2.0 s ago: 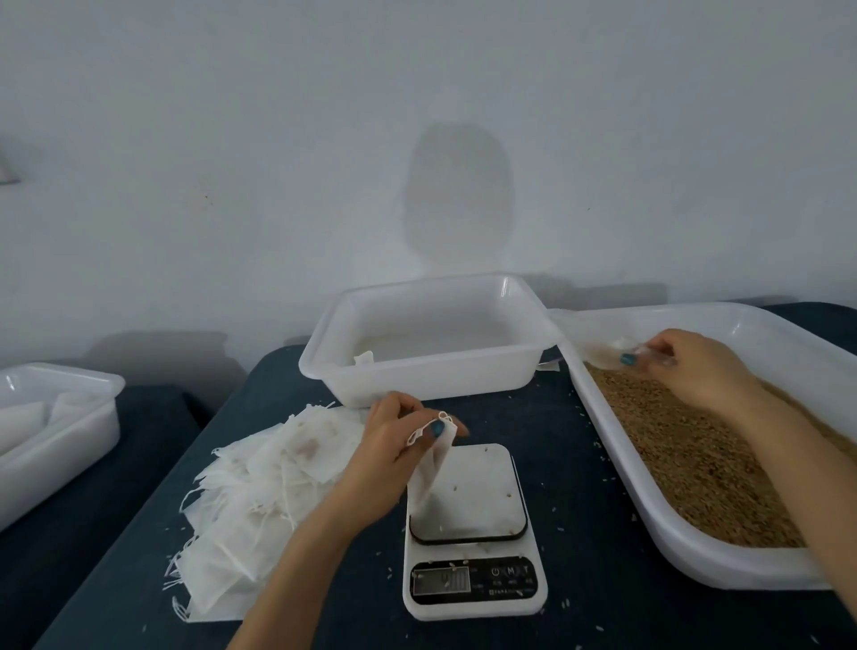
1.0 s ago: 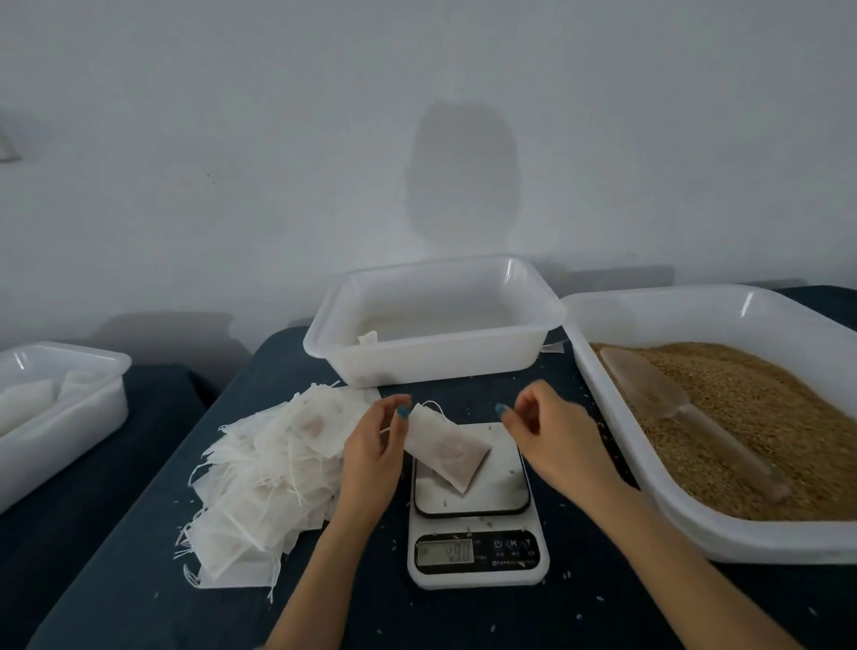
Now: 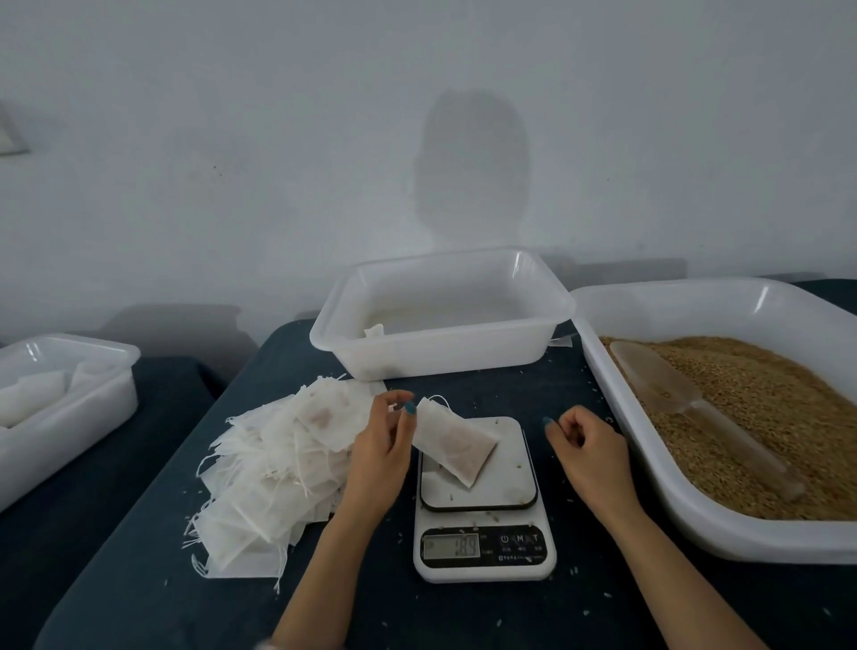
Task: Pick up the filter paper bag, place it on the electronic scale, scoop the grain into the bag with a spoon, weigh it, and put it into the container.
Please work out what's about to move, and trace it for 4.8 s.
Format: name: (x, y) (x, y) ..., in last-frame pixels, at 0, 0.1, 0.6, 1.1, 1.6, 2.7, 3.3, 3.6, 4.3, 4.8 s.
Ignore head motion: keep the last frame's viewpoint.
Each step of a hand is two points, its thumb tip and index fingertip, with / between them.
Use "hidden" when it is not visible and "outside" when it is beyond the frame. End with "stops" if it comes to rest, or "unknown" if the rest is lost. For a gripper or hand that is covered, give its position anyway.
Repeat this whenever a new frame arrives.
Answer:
white filter paper bag: (454, 442) (455, 442) (439, 308) (419, 318) (402, 328) stops
white filter paper bag: hidden hidden hidden hidden (333, 399) (333, 390) (359, 373) (442, 403) (458, 418) (455, 402)
left hand: (411, 405)/(412, 393) (426, 405)/(421, 393) (406, 294)/(432, 285) (391, 316)/(397, 308) (319, 412)/(305, 395) (311, 384)/(309, 415) (345, 400)/(352, 392) (427, 427)/(442, 415) (457, 412)/(441, 405) (436, 388)/(438, 393)
right hand: (545, 422)/(562, 443) (545, 422)/(563, 442) (543, 424)/(562, 443) (541, 426)/(560, 446) (541, 426)/(563, 446) (541, 427)/(560, 446) (509, 419)/(528, 429) (464, 399)/(487, 390) (482, 406)/(486, 402) (474, 407)/(480, 404)

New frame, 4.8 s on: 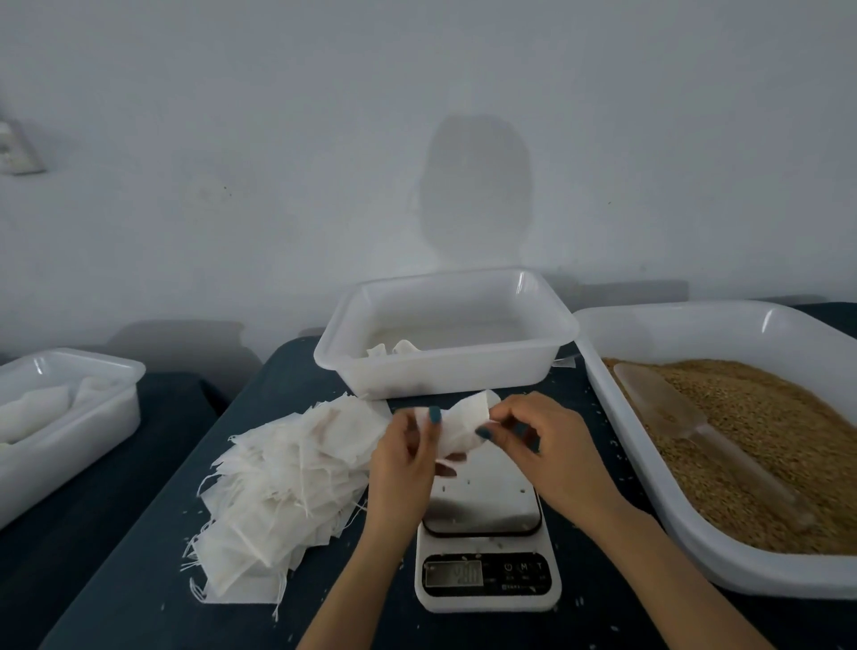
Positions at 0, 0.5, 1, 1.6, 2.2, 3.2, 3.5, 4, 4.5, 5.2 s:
clear plastic scoop: (699, 428) (699, 428) (699, 428) (676, 376) (659, 379) (575, 383) (570, 393) (560, 380) (553, 372) (602, 363)
white filter paper bag: (458, 425) (463, 444) (435, 434) (434, 436) (439, 439) (452, 444) (458, 447) (477, 454) (479, 457) (459, 454)
left hand: (440, 411)/(441, 415) (488, 468)/(481, 439) (459, 434)/(448, 426) (457, 437)/(445, 431) (462, 440)/(449, 436) (466, 455)/(465, 442) (466, 460)/(467, 446) (496, 461)/(489, 436) (491, 473)/(492, 437) (470, 408)/(490, 435)
right hand: (478, 431)/(483, 427) (474, 449)/(455, 442) (654, 378)/(667, 372) (673, 376)/(702, 379) (661, 394)/(659, 398) (601, 385)/(581, 369) (584, 390)/(566, 373) (575, 374)/(555, 354) (570, 365)/(551, 345) (640, 376)/(624, 365)

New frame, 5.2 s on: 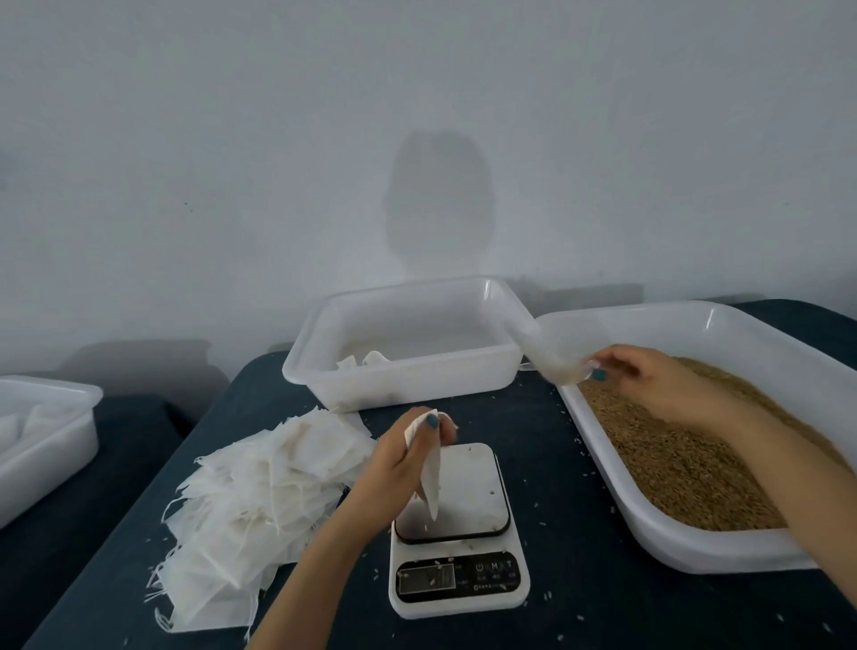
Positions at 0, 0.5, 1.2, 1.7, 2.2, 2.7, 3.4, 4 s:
clear plastic scoop: (560, 365) (640, 416) stops
white filter paper bag: (427, 460) (450, 478) (437, 476) (437, 476) (449, 432) (428, 349) (396, 356) (396, 356)
left hand: (437, 415)/(456, 440) (433, 436)/(454, 437) (362, 432)/(375, 429) (379, 435)/(390, 436) (436, 399)/(418, 431) (420, 324)/(425, 350) (350, 450)/(328, 425) (301, 419)/(302, 400)
right hand: (595, 375)/(581, 365) (637, 419)/(670, 430) (497, 430)/(510, 431) (528, 456)/(538, 458) (526, 458)/(535, 461) (524, 464)/(531, 463) stops

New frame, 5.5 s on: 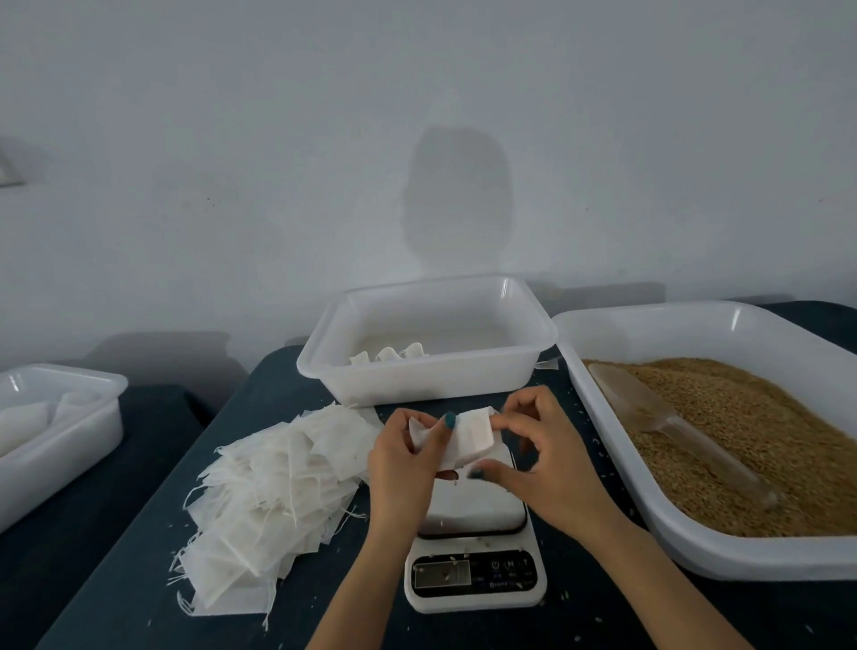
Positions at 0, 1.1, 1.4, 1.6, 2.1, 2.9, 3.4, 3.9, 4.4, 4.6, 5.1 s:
clear plastic scoop: (667, 420) (667, 420) (667, 420) (662, 418) (673, 386) (641, 353) (551, 382) (541, 376) (529, 370) (533, 367) (547, 382)
white filter paper bag: (459, 437) (453, 435) (450, 432) (444, 429) (446, 432) (447, 427) (448, 433) (459, 439) (461, 445) (461, 444) (449, 436)
left hand: (447, 415)/(436, 426) (474, 448)/(460, 424) (463, 441)/(449, 432) (455, 433)/(442, 430) (456, 439)/(443, 436) (462, 438)/(449, 431) (461, 446)/(452, 431) (477, 451)/(458, 436) (487, 451)/(466, 416) (485, 451)/(466, 417) (474, 432)/(464, 418)
right hand: (468, 468)/(474, 429) (481, 433)/(455, 413) (614, 378)/(618, 373) (690, 433)/(685, 427) (694, 406)/(699, 399) (647, 359)/(655, 385) (595, 383)/(566, 366) (566, 355)/(541, 348) (552, 342)/(526, 334) (556, 343)/(531, 336) (581, 378)/(556, 369)

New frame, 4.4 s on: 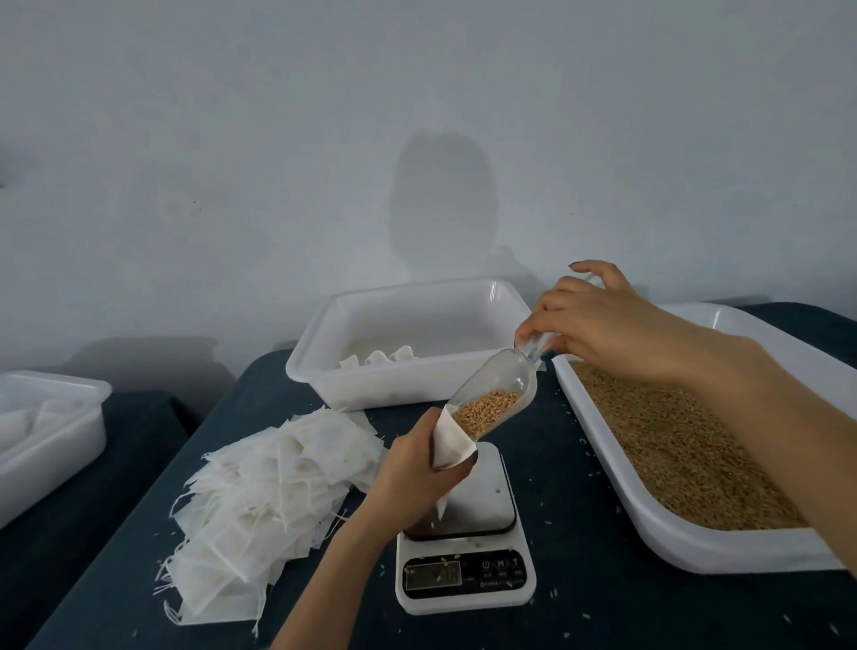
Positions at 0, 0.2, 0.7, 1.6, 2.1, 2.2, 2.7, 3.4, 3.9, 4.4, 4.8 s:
clear plastic scoop: (517, 371) (520, 369) (534, 383) (648, 421) stops
white filter paper bag: (451, 446) (451, 445) (439, 437) (449, 465) (437, 473) (437, 473) (437, 473) (453, 351) (443, 349) (433, 351) (433, 351)
left hand: (476, 452)/(456, 418) (475, 452)/(456, 419) (464, 433)/(454, 420) (440, 441)/(444, 435) (371, 424)/(384, 420) (370, 427)/(382, 425) (383, 430)/(383, 434) (437, 340)/(447, 358) (449, 347)/(440, 364) (358, 410)/(349, 384) (326, 421)/(316, 405)
right hand: (539, 344)/(514, 336) (543, 345)/(519, 338) (567, 379)/(543, 371) (652, 423)/(675, 433) (499, 445)/(503, 441) (514, 453)/(523, 458) (526, 455)/(536, 460) (520, 458)/(532, 467) (519, 463)/(529, 469) stops

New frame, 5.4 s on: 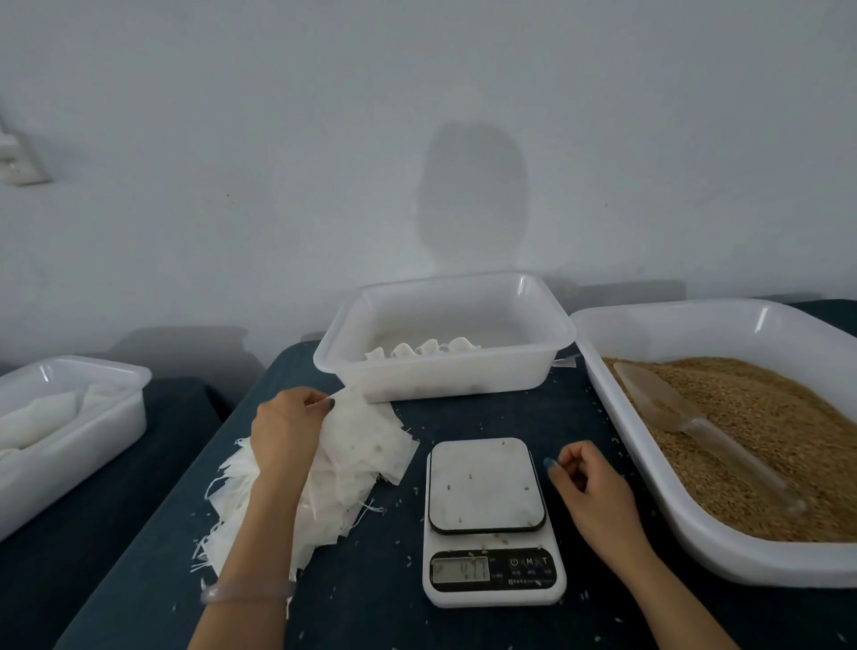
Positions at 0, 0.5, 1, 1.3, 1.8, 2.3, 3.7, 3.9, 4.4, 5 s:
clear plastic scoop: (694, 422) (694, 422) (694, 422) (694, 422) (694, 422) (694, 422) (694, 422) (695, 425) (692, 377) (673, 369)
white filter paper bag: (345, 413) (302, 367) (464, 439) (479, 445) (476, 452) (478, 436) (458, 435) stops
left hand: (323, 400)/(327, 399) (263, 369)/(271, 362) (439, 417)/(440, 416) (476, 423)/(459, 430) (485, 426)/(470, 420) (476, 450)/(490, 432) (478, 453)/(459, 432) (479, 454)/(459, 434) (484, 455)/(467, 433) (484, 451)/(466, 430)
right hand: (545, 464)/(554, 469) (546, 462)/(557, 467) (519, 451)/(528, 446) (493, 433)/(490, 406) (491, 432)/(491, 423) (506, 432)/(503, 427) (648, 372)/(664, 358) (686, 427)/(709, 423) (709, 386)/(713, 393) (676, 377)/(689, 385)

